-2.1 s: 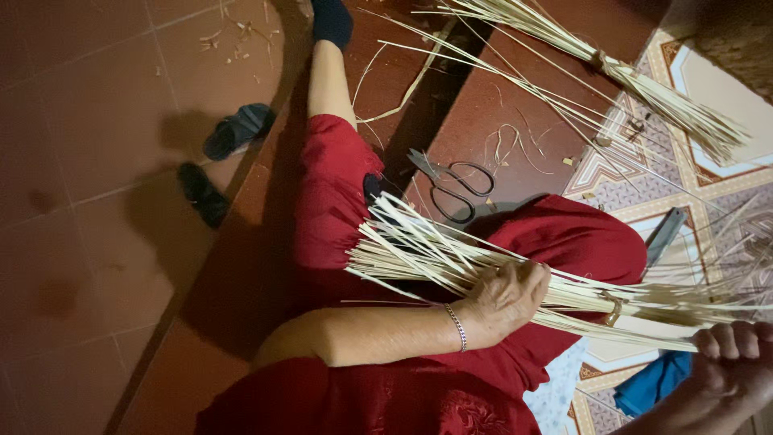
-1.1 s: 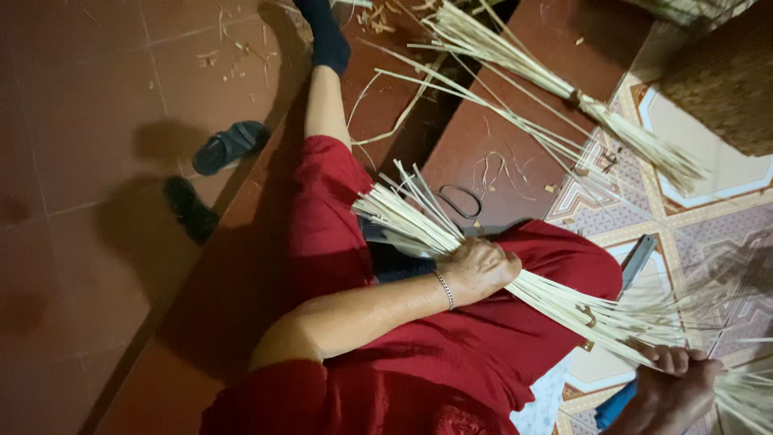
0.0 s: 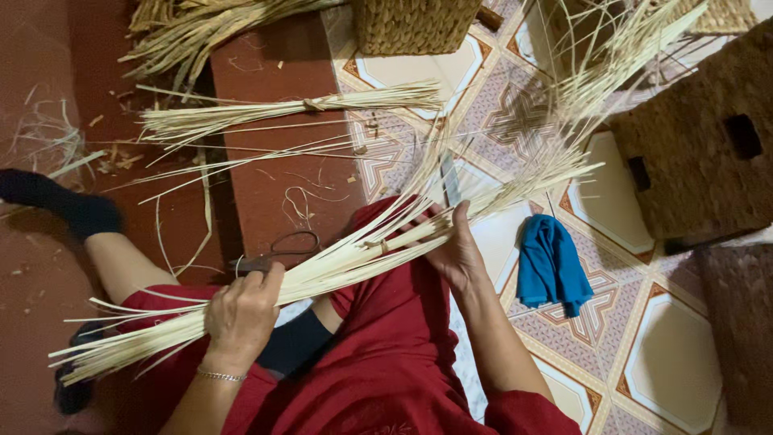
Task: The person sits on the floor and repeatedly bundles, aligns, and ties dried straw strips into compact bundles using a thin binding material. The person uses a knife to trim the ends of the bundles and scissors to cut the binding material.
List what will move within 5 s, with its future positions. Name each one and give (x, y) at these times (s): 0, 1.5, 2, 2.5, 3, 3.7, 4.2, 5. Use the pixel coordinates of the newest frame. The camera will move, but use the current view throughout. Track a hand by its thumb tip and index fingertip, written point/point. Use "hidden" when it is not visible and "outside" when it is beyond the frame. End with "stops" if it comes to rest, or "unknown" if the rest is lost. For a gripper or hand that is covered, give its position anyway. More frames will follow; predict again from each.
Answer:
long loose bundle of straw strips: (326, 268) (258, 59) (281, 86) (243, 70) (276, 57) (229, 191) (186, 291) (175, 314)
left hand: (263, 287)/(272, 268) (279, 163)/(273, 158) (295, 160)/(289, 163) (295, 156)/(291, 157) (260, 173)/(255, 156) (73, 421)/outside outside (262, 266)/(180, 205)

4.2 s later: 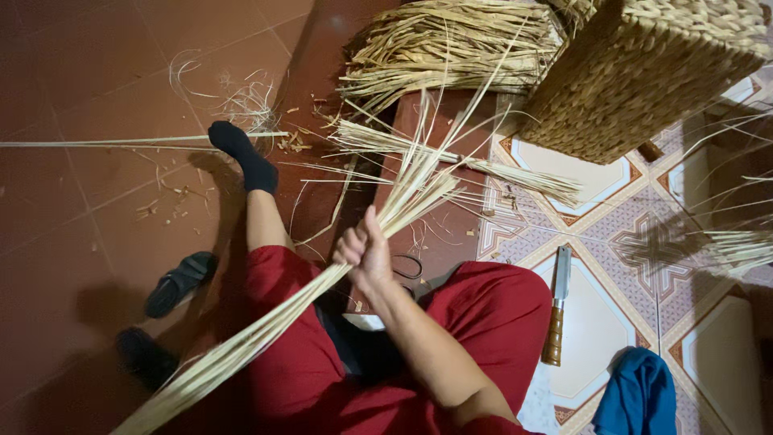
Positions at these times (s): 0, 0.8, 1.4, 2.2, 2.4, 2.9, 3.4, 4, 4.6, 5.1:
long loose bundle of straw strips: (326, 278) (311, 292) (317, 283) (275, 272) (272, 270) (279, 274) (275, 291) (272, 295) stops
black metal scissors: (405, 268) (405, 268) (405, 268) (377, 272) (380, 269) (407, 266) (403, 254) (403, 259) stops
left hand: (162, 361)/(136, 353) (393, 288)/(358, 211) (384, 232)/(383, 232) (337, 226)/(335, 230) (338, 226)/(335, 229) (352, 232)/(348, 237) (367, 250)/(364, 255) stops
right hand: (374, 207)/(369, 243) (334, 267)/(331, 253) (311, 269)/(313, 259) (394, 286)/(391, 271) (389, 283)/(393, 266) (401, 263)/(385, 274) (394, 260)/(394, 267) stops

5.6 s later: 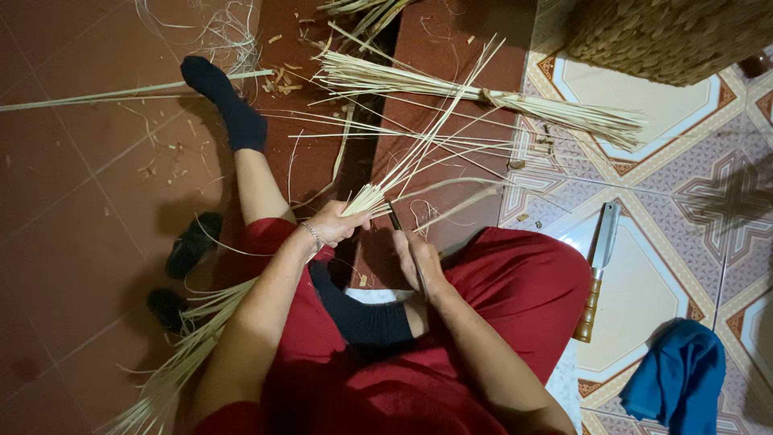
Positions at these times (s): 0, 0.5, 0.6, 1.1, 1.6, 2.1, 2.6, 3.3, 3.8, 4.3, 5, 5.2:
long loose bundle of straw strips: (256, 285) (256, 285) (256, 285) (252, 285) (256, 283) (254, 284) (260, 281) (256, 240) (266, 241) (263, 246) (263, 232) (270, 224)
black metal scissors: (406, 242) (407, 244) (407, 244) (408, 238) (409, 240) (407, 241) (410, 237) (400, 226) (395, 244) stops
left hand: (369, 216)/(364, 228) (371, 221)/(363, 232) (372, 220)/(363, 232) (369, 213)/(360, 225) (374, 226)/(369, 240) (374, 224)/(368, 237) (376, 226)/(370, 239) (344, 186)/(342, 179) (352, 209)/(343, 218) (347, 217)/(341, 224) (339, 190)/(345, 182) (341, 185)/(342, 186)
right hand: (398, 234)/(398, 239) (401, 234)/(401, 246) (403, 234)/(402, 246) (399, 234)/(404, 235) (398, 240)/(409, 236) (399, 238)/(409, 237) (401, 232)/(410, 240) (406, 240)/(408, 222) (351, 206)/(361, 154) (436, 191)/(457, 167) (386, 213)/(379, 213) (401, 204)/(393, 199)

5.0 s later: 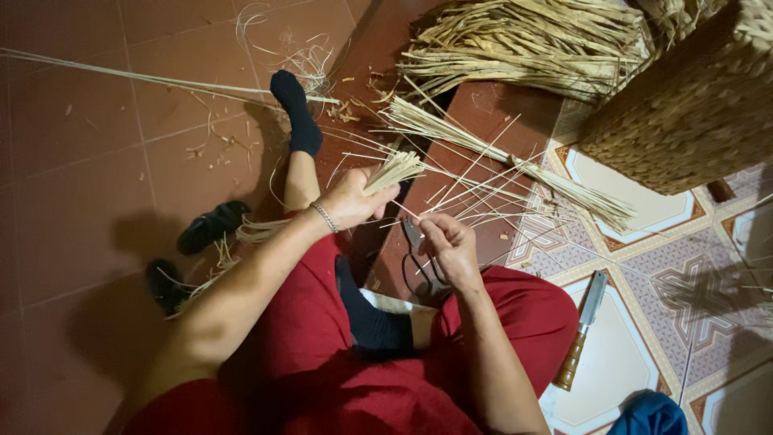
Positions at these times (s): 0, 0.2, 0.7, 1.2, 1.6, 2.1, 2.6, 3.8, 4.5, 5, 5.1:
long loose bundle of straw strips: (326, 208) (327, 208) (321, 183) (247, 158) (212, 140) (219, 138) (405, 84) (460, 221) (449, 224) (411, 200) (403, 201)
tied bundle of straw strips: hidden hidden hidden hidden hidden hidden hidden (444, 230) (432, 234) (404, 223) (401, 223)
single long straw strip: (405, 209) (408, 209) (402, 205) (413, 195) (462, 211) (584, 251) hidden hidden hidden hidden hidden
left hand: (398, 190)/(401, 188) (395, 191)/(392, 194) (375, 172)/(375, 170) (290, 106)/(296, 117) (243, 78)/(251, 88) (250, 84)/(258, 95) (426, 93)/(412, 103) (391, 278)/(392, 235) (381, 261)/(381, 272) (377, 232)/(377, 239) (378, 228)/(380, 234)
right hand: (424, 224)/(416, 223) (437, 219)/(430, 215) (494, 204)/(490, 200) (599, 211)/(595, 205) (662, 241)/(662, 228) (682, 266)/(697, 259) (392, 245)/(410, 173) (510, 195)/(492, 200) (510, 194)/(478, 167) (416, 216)/(418, 205) (413, 217)/(418, 207)

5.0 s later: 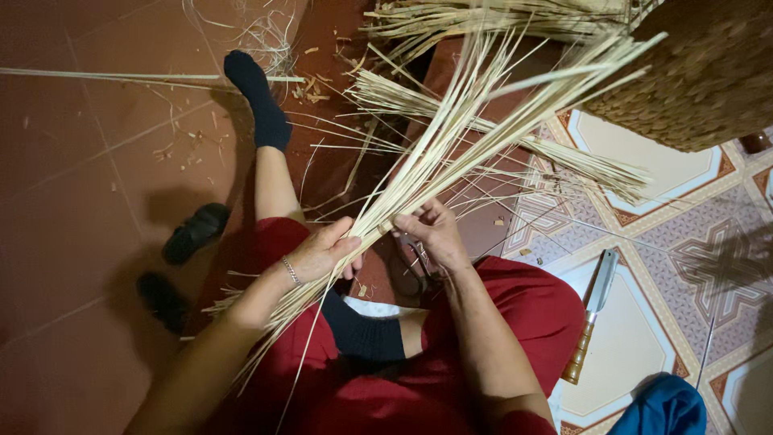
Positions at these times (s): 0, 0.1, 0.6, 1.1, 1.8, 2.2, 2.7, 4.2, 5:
long loose bundle of straw strips: (393, 199) (384, 200) (369, 200) (355, 198) (373, 205) (376, 195) (367, 192) (390, 269) (397, 261)
left hand: (358, 240)/(360, 245) (359, 236)/(363, 240) (347, 229)/(353, 229) (353, 224)/(345, 201) (363, 229)/(368, 232) (360, 221)/(359, 222) (359, 219)/(365, 218) (366, 287)/(358, 269) (324, 291)/(338, 286)
right hand: (398, 219)/(400, 205) (396, 219)/(401, 206) (402, 217)/(404, 192) (408, 220)/(410, 205) (407, 215)/(406, 194) (382, 212)/(389, 216) (387, 220)/(386, 223) (529, 180)/(506, 155) (558, 230)/(532, 189)

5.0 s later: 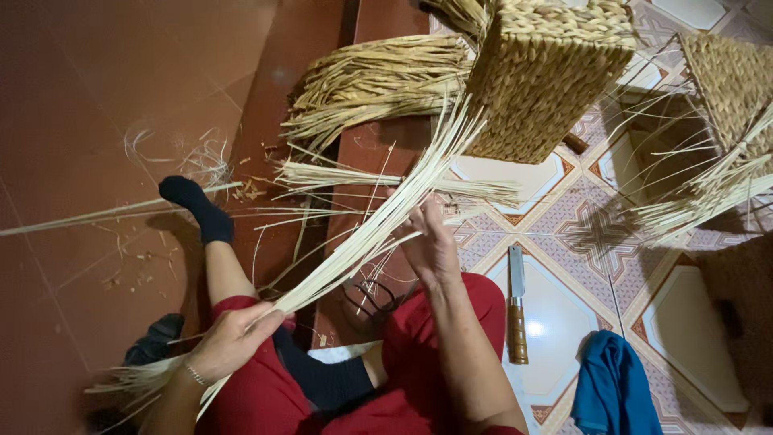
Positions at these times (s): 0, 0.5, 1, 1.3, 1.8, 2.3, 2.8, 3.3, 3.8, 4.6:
long loose bundle of straw strips: (332, 268) (318, 266) (315, 262) (318, 264) (352, 279) (387, 253) (413, 274) (381, 280) (389, 267) (417, 203)
tied bundle of straw strips: hidden hidden (349, 251) (340, 252) (325, 254) stops
left hand: (279, 317)/(292, 314) (266, 319)/(274, 320) (253, 313)/(264, 312) (269, 313)/(277, 311) (325, 313)/(314, 290) (322, 252)/(324, 249) (320, 260)/(317, 266) (356, 268)/(347, 273) (230, 244)/(205, 206) (211, 252)/(217, 250)
right hand: (428, 204)/(412, 190) (410, 211)/(404, 189) (400, 223)/(408, 230) (418, 216)/(408, 208) (412, 209)/(396, 218) (493, 192)/(487, 216) (533, 231)/(506, 241) (370, 289)/(360, 254) (372, 273)/(378, 274) (407, 199)/(404, 210)

